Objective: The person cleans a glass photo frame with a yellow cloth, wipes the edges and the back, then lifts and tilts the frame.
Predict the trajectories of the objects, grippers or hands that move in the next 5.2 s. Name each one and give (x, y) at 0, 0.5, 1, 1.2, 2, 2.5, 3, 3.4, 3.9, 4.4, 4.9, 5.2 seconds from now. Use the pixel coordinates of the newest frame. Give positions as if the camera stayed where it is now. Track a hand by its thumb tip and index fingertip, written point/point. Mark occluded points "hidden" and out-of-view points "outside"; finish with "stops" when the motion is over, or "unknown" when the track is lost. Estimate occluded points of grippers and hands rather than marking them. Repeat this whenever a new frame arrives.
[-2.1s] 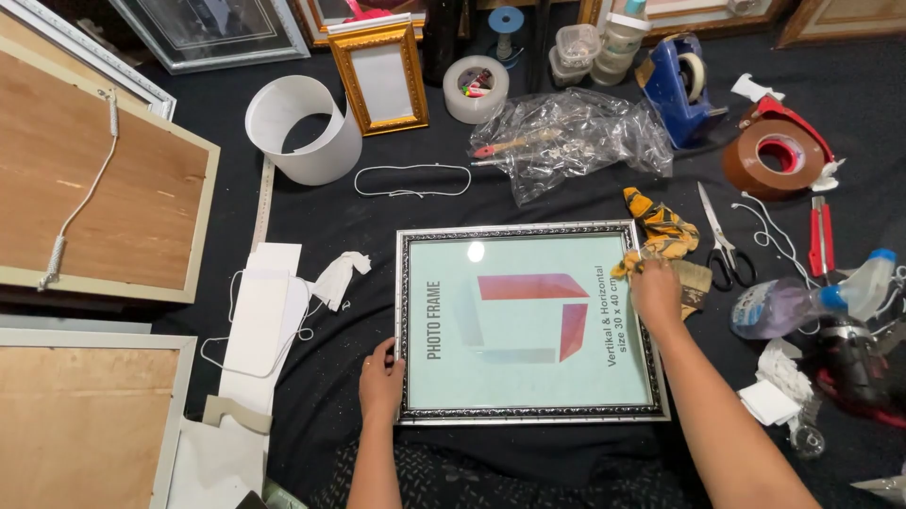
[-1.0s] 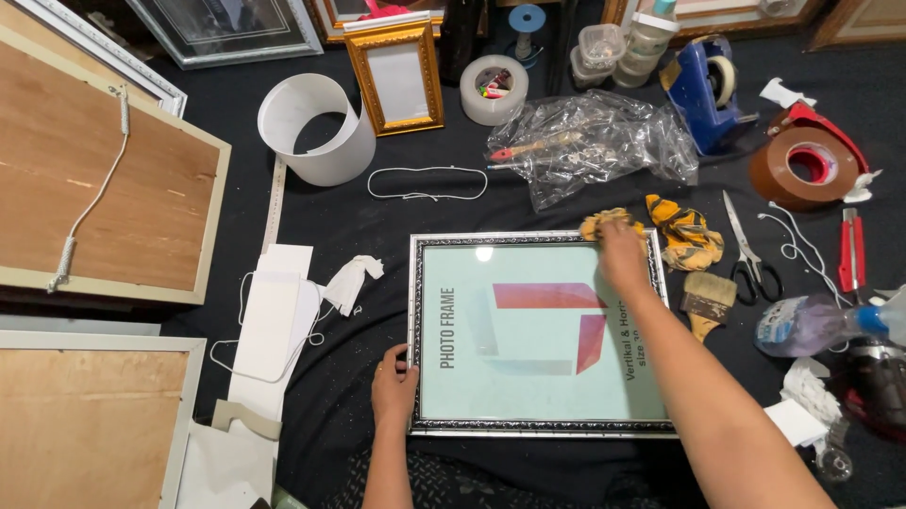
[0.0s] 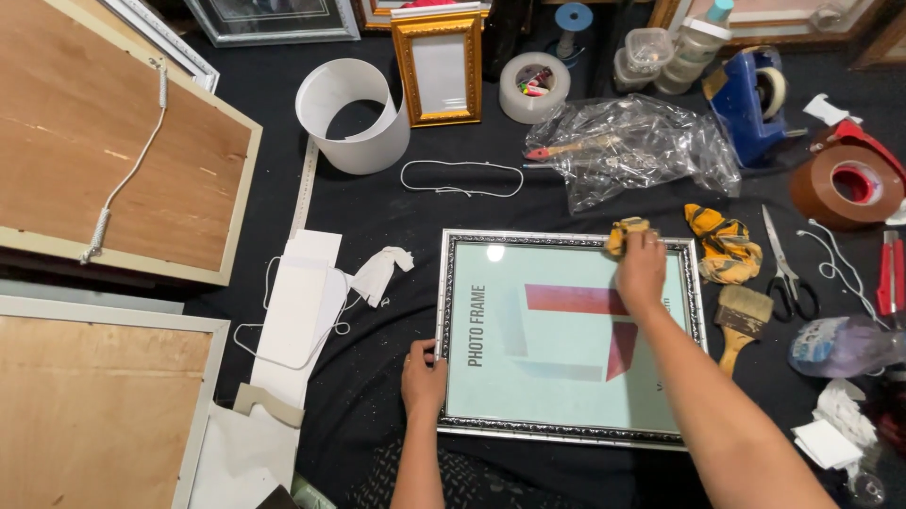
yellow cloth with dark stripes: (628, 235) (582, 229) (455, 229) (448, 267) (449, 305) (463, 387) (680, 353) (467, 341) (672, 301) (521, 269) (640, 258) (528, 254)
left hand: (438, 362)/(435, 346) (441, 363)/(438, 346) (441, 362)/(438, 347) (441, 360)/(441, 346) (386, 350)/(402, 341) (383, 353)/(402, 342) (423, 349)/(429, 345) (435, 348)/(439, 342) (436, 342)/(439, 339) (437, 346)/(443, 341) (452, 342)/(455, 341) (455, 342)/(457, 341)
right hand: (637, 258)/(631, 236) (595, 252)/(592, 233) (458, 249)/(445, 236) (456, 295)/(440, 285) (467, 324)/(442, 304) (482, 409)/(458, 387) (684, 387)/(674, 354) (460, 374)/(450, 353) (659, 327)/(662, 301) (530, 292)/(516, 274) (626, 276)/(636, 253) (518, 283)/(522, 251)

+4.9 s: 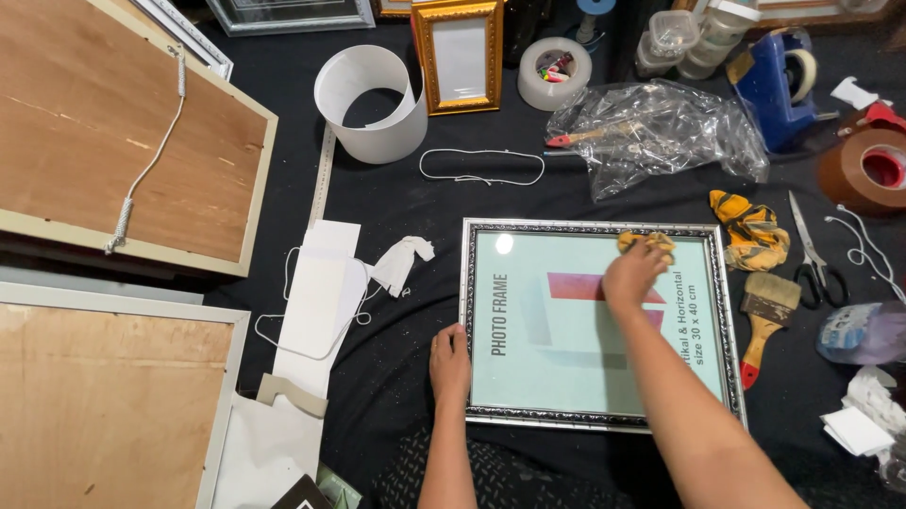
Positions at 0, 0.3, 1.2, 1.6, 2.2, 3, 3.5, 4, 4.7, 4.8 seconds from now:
yellow cloth with dark stripes: (646, 245) (533, 241) (482, 391) (638, 386) (672, 314) (572, 247) (501, 260) (680, 284) (670, 306) (694, 310)
left hand: (458, 329)/(461, 328) (461, 328)/(464, 328) (455, 331)/(459, 328) (469, 351)/(456, 322) (468, 355)/(456, 322) (471, 357)/(459, 325) (467, 359)/(456, 326) (472, 353)/(464, 322) (472, 349)/(461, 316) (474, 346)/(463, 316)
right hand: (631, 263)/(641, 240) (524, 271)/(528, 238) (495, 414)/(472, 400) (650, 397)/(646, 395) (681, 315)/(680, 315) (572, 254)/(573, 237) (508, 278)/(492, 261) (668, 313)/(678, 287) (684, 345)/(672, 312) (709, 352)/(700, 317)

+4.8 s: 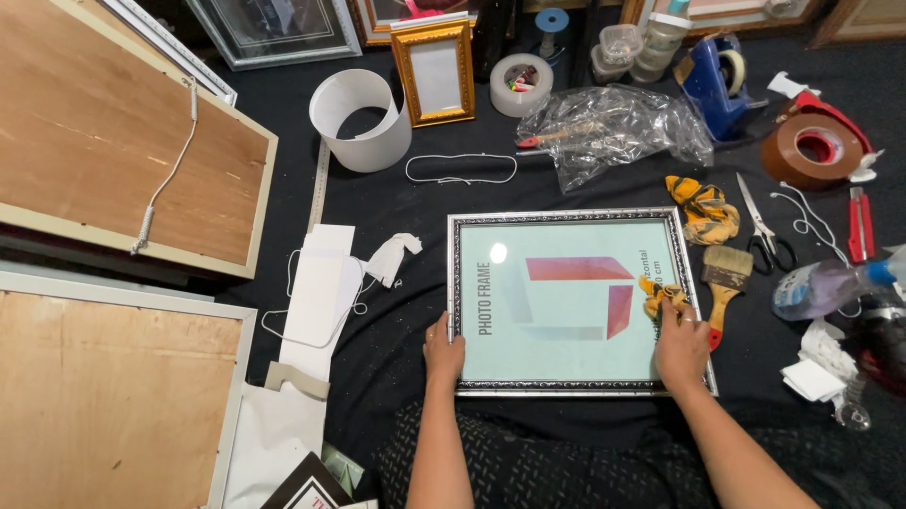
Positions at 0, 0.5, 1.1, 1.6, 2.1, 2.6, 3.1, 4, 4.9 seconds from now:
yellow cloth with dark stripes: (661, 297) (471, 325) (574, 303) (493, 341) (626, 337) (568, 320) (607, 290) (610, 325) (473, 334)
left hand: (457, 343)/(445, 316) (453, 343)/(445, 325) (456, 346)/(445, 320) (456, 345)/(445, 318) (447, 348)/(435, 321) (502, 385)/(496, 364) (521, 390)/(512, 369) (527, 389)/(515, 379) (416, 353)/(417, 346)
right hand: (677, 336)/(667, 302) (488, 348)/(469, 332) (583, 329)/(576, 306) (505, 348)/(498, 348) (638, 338)/(628, 338) (586, 329)/(570, 323) (621, 314)/(609, 294) (627, 343)/(617, 330) (500, 342)/(476, 323)

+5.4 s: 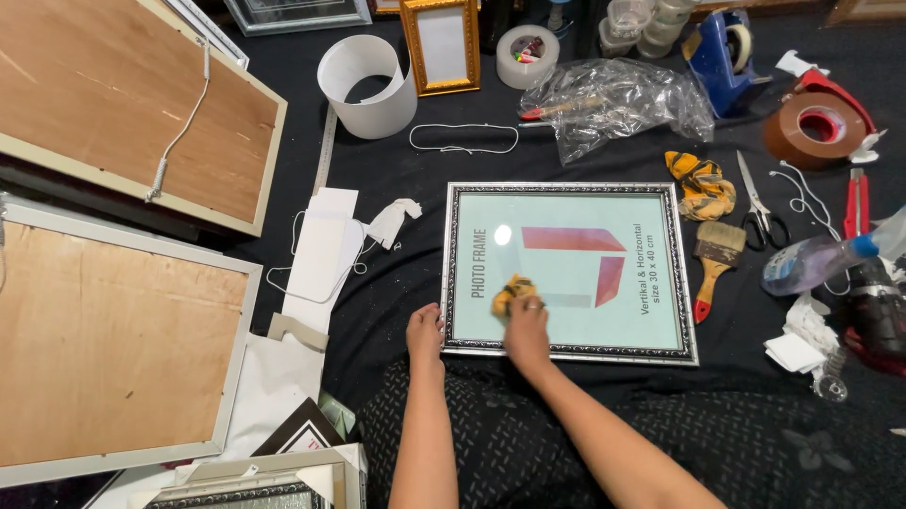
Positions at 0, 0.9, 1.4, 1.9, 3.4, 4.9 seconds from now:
silver and black photo frame: (566, 269) (566, 269) (566, 269) (601, 262) (593, 247) (658, 266)
yellow cloth with dark stripes: (512, 294) (537, 309) (557, 319) (681, 322) (686, 304) (717, 292)
left hand: (434, 312)/(435, 306) (436, 309)/(436, 305) (444, 313)/(438, 312) (459, 304)/(438, 299) (451, 280)/(442, 287) (424, 212)/(415, 187)
right hand: (520, 326)/(516, 304) (551, 327)/(545, 313) (576, 326)/(560, 319) (679, 293)/(696, 297) (678, 274)/(688, 276) (708, 270)/(752, 240)

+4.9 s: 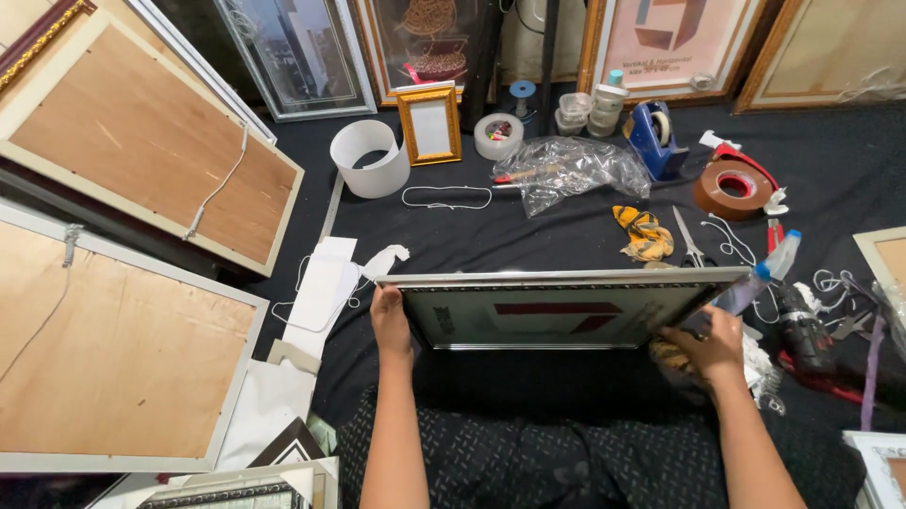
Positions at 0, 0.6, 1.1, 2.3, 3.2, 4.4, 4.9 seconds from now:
silver and black photo frame: (549, 308) (548, 309) (536, 317) (572, 327) (521, 329) (519, 332) (513, 337)
yellow cloth with dark stripes: (675, 353) (663, 255) (530, 275) (369, 298) (668, 285) (557, 300) (584, 301)
left hand: (393, 275)/(393, 256) (397, 280)/(401, 267) (387, 287)/(394, 273) (384, 295)/(407, 281) (348, 298)/(372, 278) (343, 315)/(357, 288) (344, 314)/(348, 284)
right hand: (663, 333)/(701, 306) (650, 266)/(646, 264) (530, 297)/(522, 282) (385, 315)/(372, 312) (681, 309)/(681, 301) (569, 318)/(565, 289) (593, 319)/(586, 290)

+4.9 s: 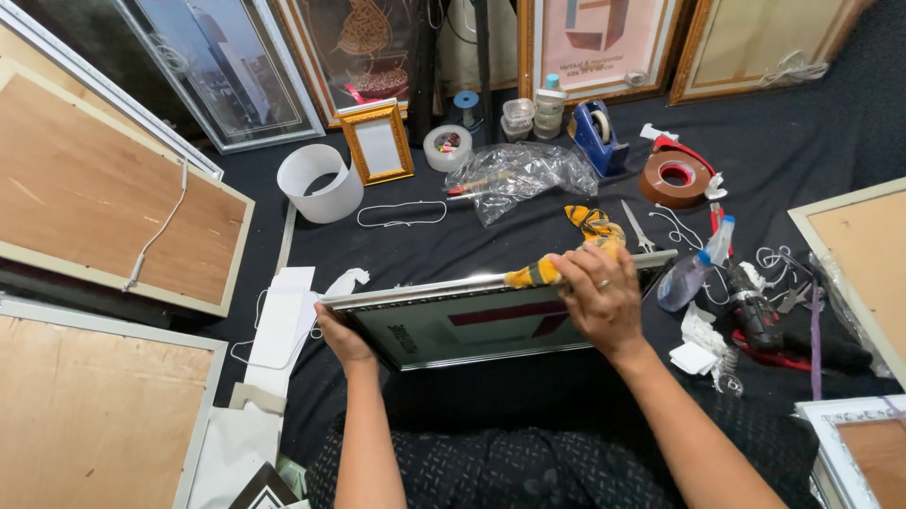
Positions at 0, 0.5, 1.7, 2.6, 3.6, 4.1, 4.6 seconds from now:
yellow cloth with dark stripes: (552, 269) (529, 276) (560, 266) (656, 279) (649, 285) (650, 270) (586, 358)
left hand: (324, 311)/(325, 283) (332, 311)/(335, 288) (510, 267)/(487, 272) (511, 262)/(489, 281) (499, 262)/(483, 280) (493, 261)/(480, 280) (488, 262)/(476, 280)
right hand: (562, 284)/(553, 257) (525, 293)/(514, 265) (554, 278)/(550, 260) (648, 284)/(671, 274) (636, 296)/(653, 289) (650, 280)/(662, 275) (604, 344)/(603, 341)

